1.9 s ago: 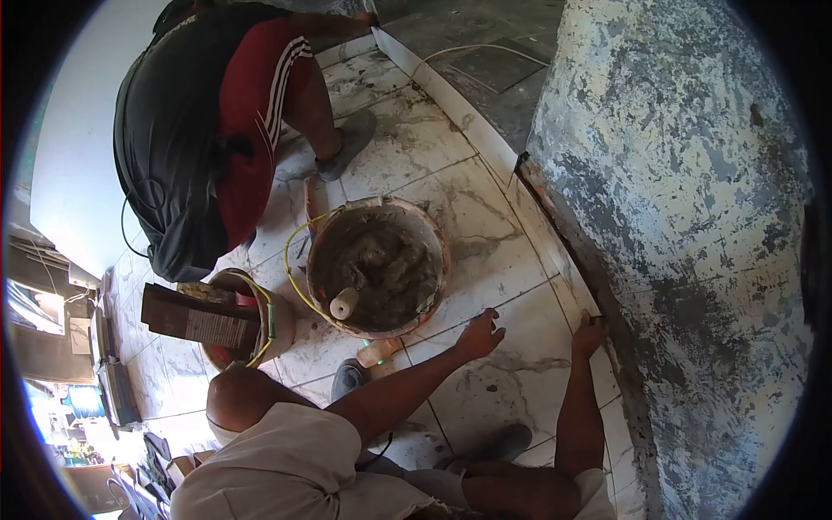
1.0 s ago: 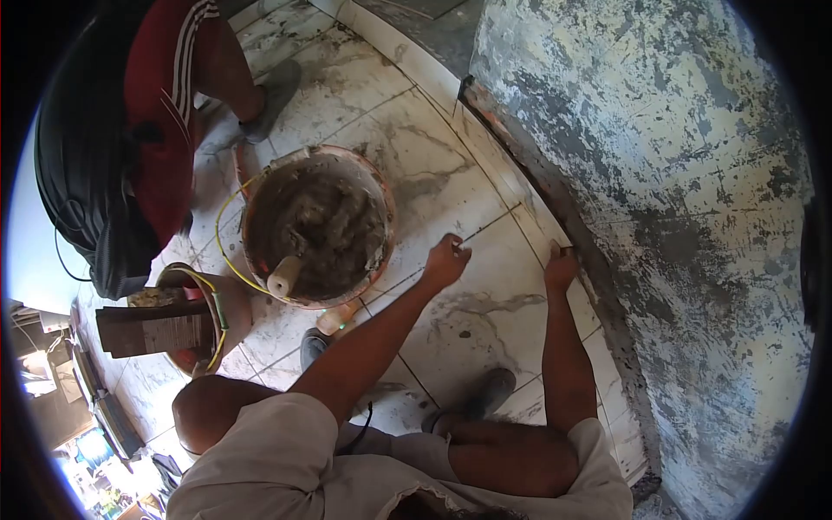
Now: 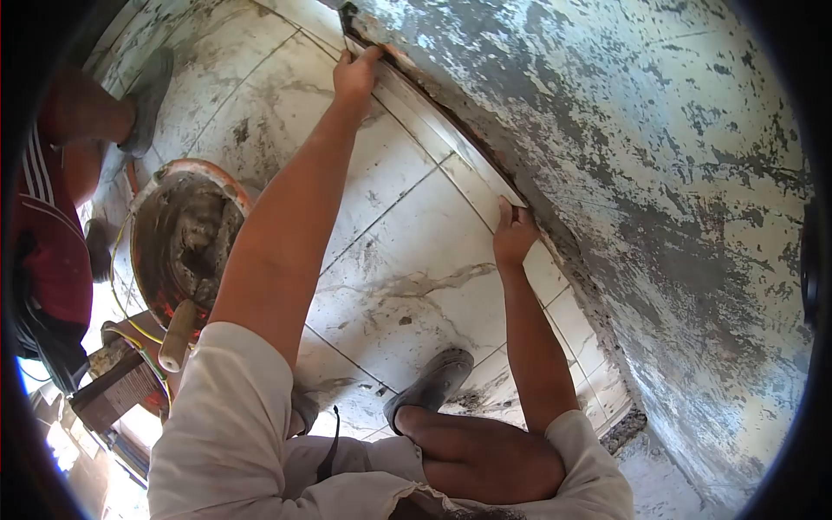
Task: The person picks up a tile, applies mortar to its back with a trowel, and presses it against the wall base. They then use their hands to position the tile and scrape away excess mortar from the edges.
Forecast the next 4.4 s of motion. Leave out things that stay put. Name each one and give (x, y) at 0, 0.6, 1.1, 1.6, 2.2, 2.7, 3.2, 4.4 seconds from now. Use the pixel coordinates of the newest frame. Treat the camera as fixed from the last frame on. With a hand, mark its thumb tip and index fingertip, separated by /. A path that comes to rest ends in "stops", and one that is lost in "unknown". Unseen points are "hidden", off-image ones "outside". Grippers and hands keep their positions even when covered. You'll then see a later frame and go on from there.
white marble-pattern skirting tile: (439, 130) (439, 127) (446, 126) (446, 132) (437, 130) (454, 144) (447, 143) (452, 129)
left hand: (380, 48)/(364, 46) (380, 52)/(363, 44) (383, 58)/(367, 60) (393, 58)/(382, 63) (354, 61)/(373, 47) (350, 46)/(352, 37) (367, 52)/(366, 54) (381, 54)/(380, 56)

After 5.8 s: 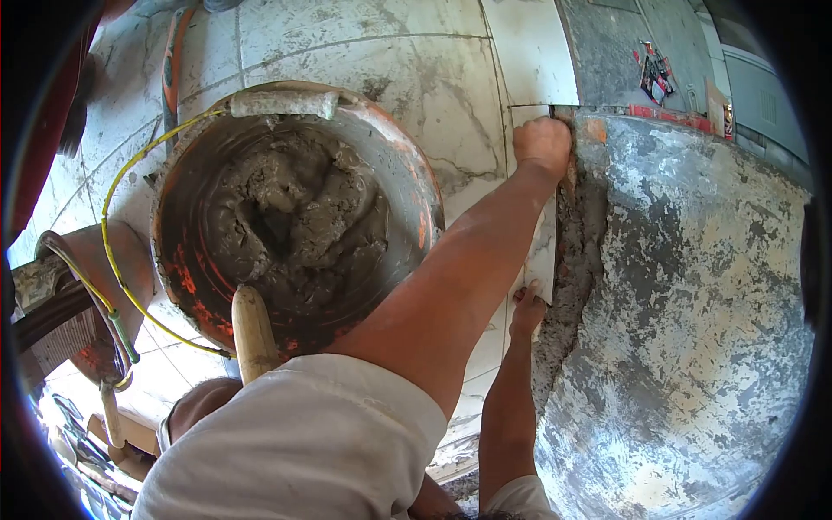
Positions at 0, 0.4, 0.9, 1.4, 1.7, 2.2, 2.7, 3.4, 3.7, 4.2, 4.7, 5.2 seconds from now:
white marble-pattern skirting tile: (543, 227) (539, 213) (538, 210) (539, 204) stops
left hand: (556, 150)/(549, 143) (548, 141)/(521, 127) (554, 128)/(530, 125) (555, 125)/(530, 123) (558, 128)/(523, 117) (562, 129)/(518, 114) (556, 125)/(514, 113) stops
right hand: (533, 281)/(520, 291) (544, 285)/(521, 289) (557, 291)/(529, 287) stops

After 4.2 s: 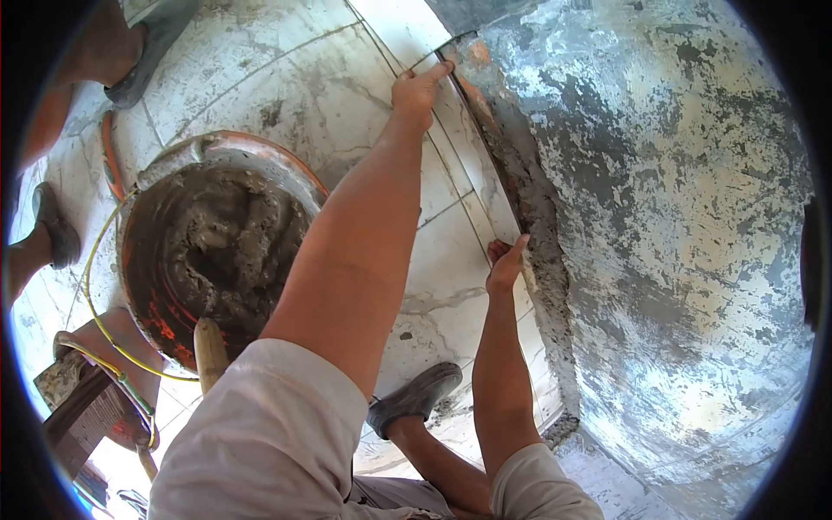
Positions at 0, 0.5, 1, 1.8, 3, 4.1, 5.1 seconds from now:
left hand: (449, 67)/(416, 75) (448, 67)/(417, 75) (447, 66)/(415, 73) (461, 67)/(434, 70) (486, 148)/(438, 135) (492, 248)/(460, 221) (466, 326)/(447, 295)

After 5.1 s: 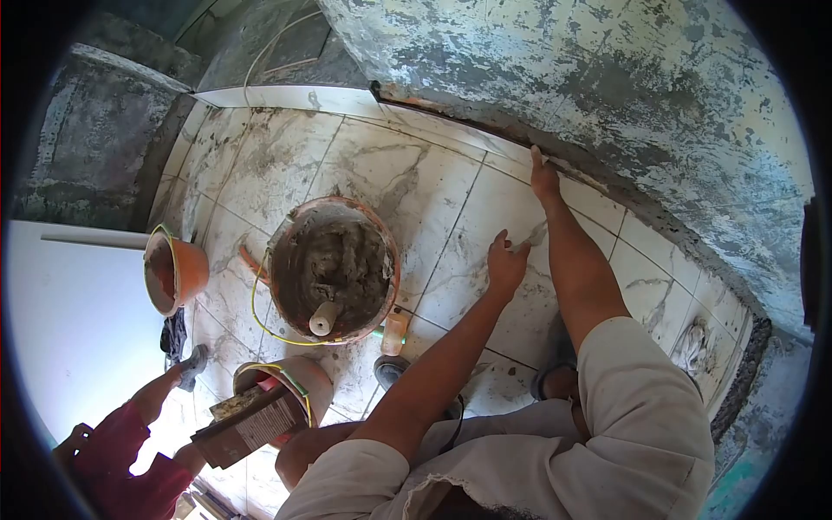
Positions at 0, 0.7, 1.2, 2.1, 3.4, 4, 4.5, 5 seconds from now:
left hand: (526, 244)/(503, 231) (506, 246)/(482, 237) (507, 243)/(485, 237) (507, 238)/(487, 230) (461, 154)/(447, 166) (409, 106)/(403, 131) stops
right hand: (531, 147)/(539, 165) (533, 147)/(532, 180) (530, 147)/(529, 173) (536, 147)/(534, 171) (535, 147)/(537, 171) stops

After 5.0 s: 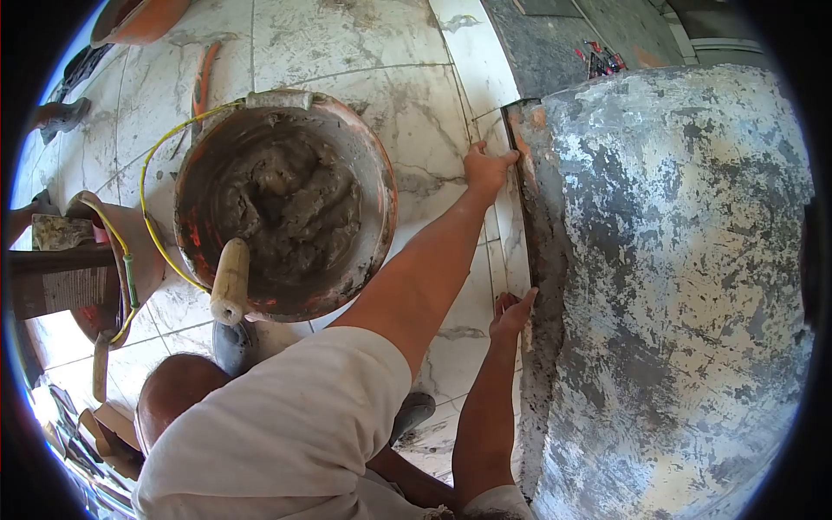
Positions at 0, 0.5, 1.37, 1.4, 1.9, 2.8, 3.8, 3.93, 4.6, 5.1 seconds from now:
white marble-pattern skirting tile: (510, 208) (509, 207) (510, 208) (510, 208) (509, 208) (507, 216) (510, 214) (510, 214) (509, 215) (512, 226)
left hand: (516, 154)/(483, 144) (516, 154)/(483, 143) (518, 155)/(484, 145) (518, 156)/(484, 145) (519, 155)/(487, 143) (519, 155)/(489, 144) (518, 155)/(488, 147) (518, 155)/(488, 146) (515, 155)/(486, 145) (514, 170)/(493, 161)
right hand: (534, 290)/(516, 291) (537, 290)/(513, 294) (535, 289)/(515, 292) (535, 289)/(515, 292) (521, 288)/(514, 297) (510, 298)/(512, 299) (521, 294)/(516, 298) stops

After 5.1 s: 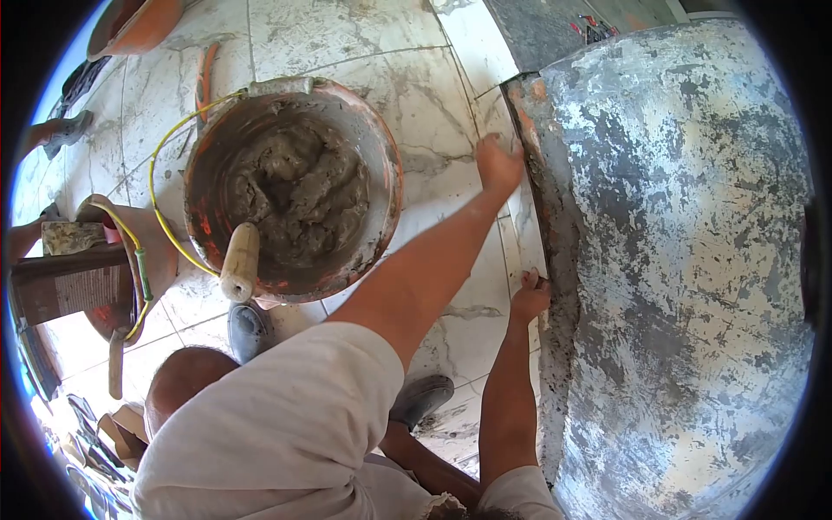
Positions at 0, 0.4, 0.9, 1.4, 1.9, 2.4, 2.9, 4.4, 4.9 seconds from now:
white marble-pattern skirting tile: (521, 201) (515, 183) (516, 184) (516, 184) (516, 184) (516, 184) (516, 184) (516, 184) hidden
left hand: (519, 144)/(497, 137) (499, 246)/(488, 234) (465, 298)/(462, 302) (472, 328)/(467, 327) (468, 329)/(461, 310) (478, 313)/(476, 293) outside/(531, 466) unknown
right hand: (534, 269)/(529, 275) (527, 283)/(534, 286) (504, 317)/(512, 326) (511, 328)/(522, 333) (500, 328)/(527, 324) (510, 294)/(532, 296) (478, 257)/(495, 254) (535, 240)/(554, 239) unknown

